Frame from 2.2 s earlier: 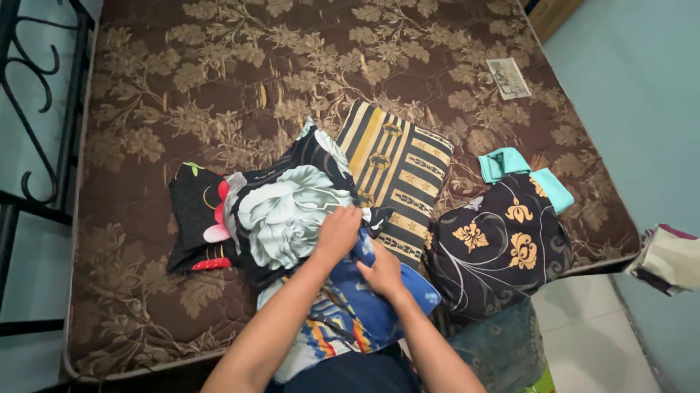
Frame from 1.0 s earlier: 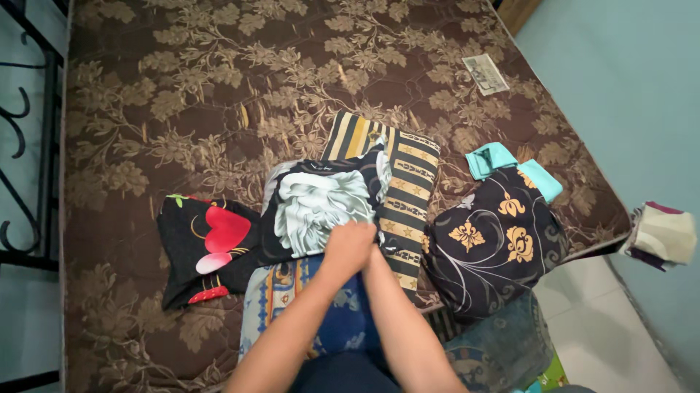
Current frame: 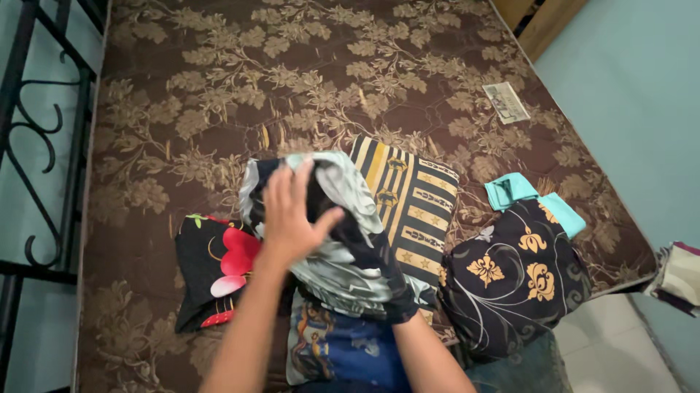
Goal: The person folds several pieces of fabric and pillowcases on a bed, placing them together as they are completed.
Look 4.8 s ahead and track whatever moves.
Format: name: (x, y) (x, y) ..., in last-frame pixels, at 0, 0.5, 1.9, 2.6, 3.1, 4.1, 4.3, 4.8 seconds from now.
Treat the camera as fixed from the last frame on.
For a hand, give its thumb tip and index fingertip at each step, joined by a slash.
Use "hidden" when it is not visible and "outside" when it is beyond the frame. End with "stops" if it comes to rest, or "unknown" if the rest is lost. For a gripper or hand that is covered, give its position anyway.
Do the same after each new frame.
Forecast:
black pillowcase with white roses: (334, 235) (322, 214) (366, 215) (388, 235) (397, 228) (392, 235) (382, 249) (346, 261)
blue patterned pillow: (345, 344) (345, 344) (345, 344) (345, 344) (500, 313) (429, 343) (427, 345) (410, 350)
left hand: (340, 211)/(306, 163) (354, 210)/(335, 214) (269, 226)/(282, 218) (325, 293)/(322, 273) (349, 274)/(347, 264) (373, 304)/(368, 306) (380, 335)/(376, 333) (353, 328)/(348, 328)
right hand: (351, 248)/(346, 234) (339, 245)/(341, 238) (426, 221)/(422, 214) (415, 267)/(413, 264) (377, 321)/(390, 287) (372, 287)/(374, 288) (369, 275)/(376, 270) (335, 290)/(338, 279)

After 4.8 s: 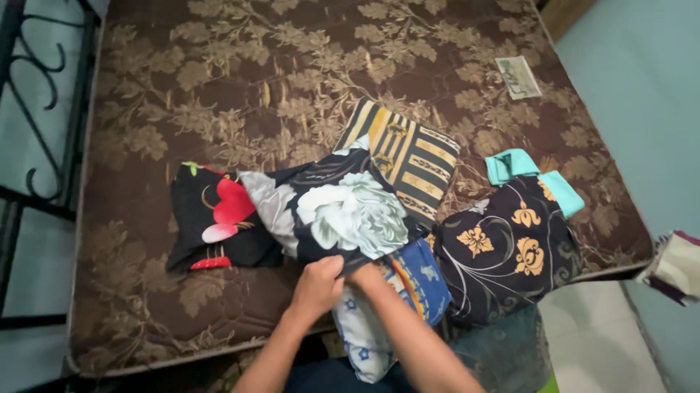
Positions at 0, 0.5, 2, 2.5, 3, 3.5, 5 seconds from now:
black pillowcase with white roses: (341, 210) (338, 228) (379, 164) (391, 136) (407, 160) (421, 163) (417, 157)
blue patterned pillow: (396, 297) (407, 300) (425, 288) (436, 243) (428, 246) (442, 252) (415, 254)
left hand: (343, 274)/(337, 273) (359, 333)/(359, 334) (392, 233)/(395, 222) (439, 192)/(439, 182) (379, 217)/(378, 208) (442, 232)/(443, 221) (396, 202)/(403, 181)
right hand: (331, 248)/(336, 238) (334, 235)/(340, 223) (413, 262)/(412, 240) (461, 195)/(456, 199) (469, 218)/(471, 215) (405, 256)/(405, 250) (505, 202)/(492, 189)

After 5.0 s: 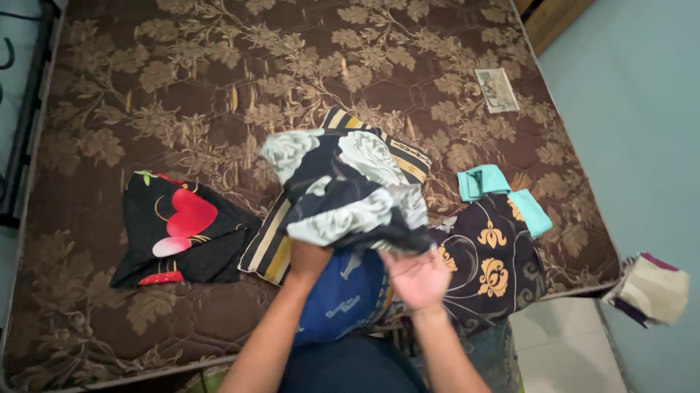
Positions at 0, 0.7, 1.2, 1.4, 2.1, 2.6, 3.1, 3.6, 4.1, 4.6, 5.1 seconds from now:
black pillowcase with white roses: (348, 191) (350, 201) (349, 196) (344, 191) (342, 186) (323, 203) (313, 211) (286, 211) (272, 187) (219, 209) (206, 253)
blue patterned pillow: (345, 293) (344, 306) (367, 292) (362, 289) (358, 298) (350, 294) (348, 304) (309, 304) (273, 294) (211, 299) (199, 305)
left hand: (329, 234)/(335, 214) (339, 256)/(346, 244) (342, 274)/(351, 263) (355, 268)/(362, 259) (338, 259)/(346, 246) (281, 273)/(279, 249) (293, 280)/(292, 258) (324, 245)/(320, 244) (254, 262)/(240, 248) (192, 277)/(195, 266) (225, 336)/(207, 321)
right hand: (434, 244)/(418, 232) (339, 269)/(340, 255) (360, 231)/(366, 211) (348, 219)/(355, 199) (329, 222)/(335, 201) (302, 283)/(305, 249) (370, 295)/(380, 294) (324, 305)/(337, 265) (284, 298)/(297, 265) (205, 323)/(213, 279) (206, 282)/(203, 261)

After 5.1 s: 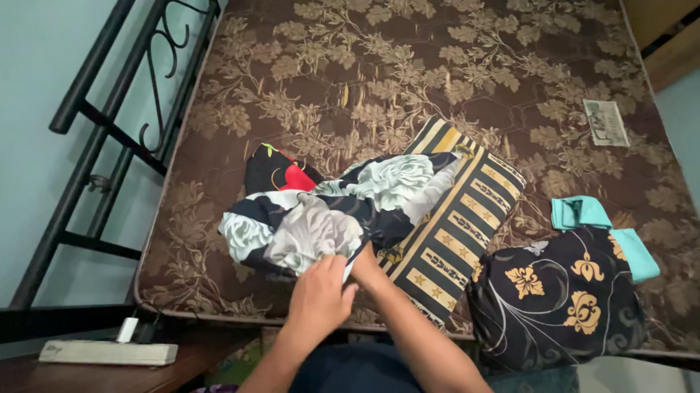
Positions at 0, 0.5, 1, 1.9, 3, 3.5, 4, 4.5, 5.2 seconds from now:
black pillowcase with white roses: (339, 213) (341, 205) (337, 191) (431, 253) (408, 264) (417, 273) (412, 272) (408, 279) (396, 270)
blue patterned pillow: (340, 253) (330, 256) (357, 234) (356, 281) (367, 292) (366, 260) (368, 267) (351, 282) hidden
left hand: (353, 286)/(343, 269) (325, 241)/(319, 249) (332, 206)/(327, 211) (312, 266)/(309, 258) (344, 326)/(333, 320) (406, 290)/(387, 286) (397, 290)/(392, 298) (348, 306)/(342, 310) (354, 287)/(344, 284)
right hand: (325, 239)/(325, 221) (354, 268)/(371, 253) (431, 203)/(434, 199) (402, 272)/(410, 262) (399, 297)/(407, 291) (414, 332)/(408, 323) (444, 335)/(442, 332) (441, 335)/(439, 329) (357, 266)/(368, 258)

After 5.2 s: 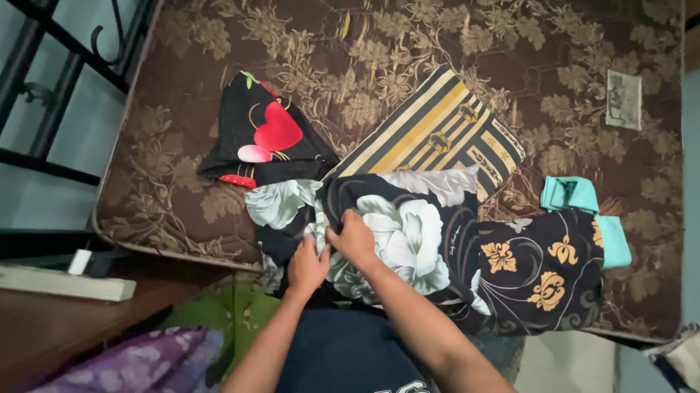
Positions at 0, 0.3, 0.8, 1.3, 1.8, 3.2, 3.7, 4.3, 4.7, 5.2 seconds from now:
black pillowcase with white roses: (372, 238) (367, 231) (360, 232) (355, 239) (367, 254) (371, 211) (367, 226) (386, 232) (387, 238) (423, 223)
left hand: (326, 250)/(316, 245) (320, 260)/(314, 252) (310, 258)/(304, 243) (318, 299)/(308, 289) (361, 297)/(354, 293) (344, 199)/(332, 187) (351, 284)/(342, 282) (367, 280)/(361, 292) (298, 243)/(279, 251) (303, 226)/(296, 218)
right hand: (331, 229)/(344, 222) (320, 228)/(327, 235) (318, 229)/(304, 207) (314, 192)/(309, 189) (338, 231)/(334, 203) (333, 178)/(329, 178) (326, 179)/(334, 176) (430, 211)/(437, 194) (463, 233)/(488, 224) (568, 224)/(550, 233)

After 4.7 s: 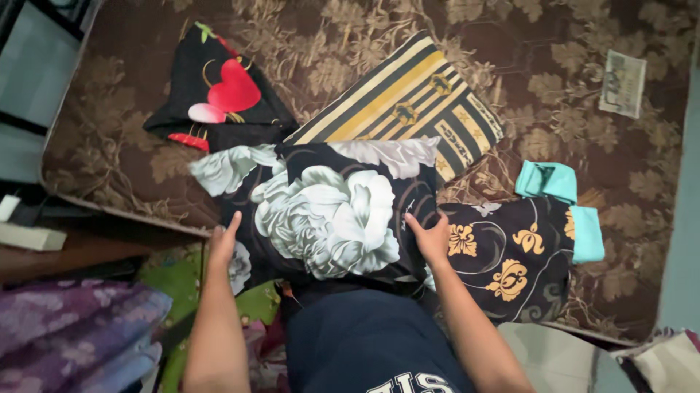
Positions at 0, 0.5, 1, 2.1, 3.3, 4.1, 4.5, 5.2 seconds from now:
black pillowcase with white roses: (328, 216) (336, 195) (354, 203) (350, 208) (376, 142) (376, 141) (382, 124) (382, 124)
left hand: (239, 213)/(225, 220) (210, 187)/(210, 180) (247, 159)/(226, 159) (266, 187)/(247, 182) (272, 161)/(262, 151) (337, 165)/(323, 134) (381, 85)/(377, 55) (343, 113)/(326, 84)
right hand: (407, 218)/(438, 213) (501, 214)/(485, 223) (514, 215)/(512, 225) (434, 215)/(469, 227) (459, 229)/(464, 227) (422, 188)/(451, 184) (414, 110)/(435, 90) (418, 133)/(444, 118)

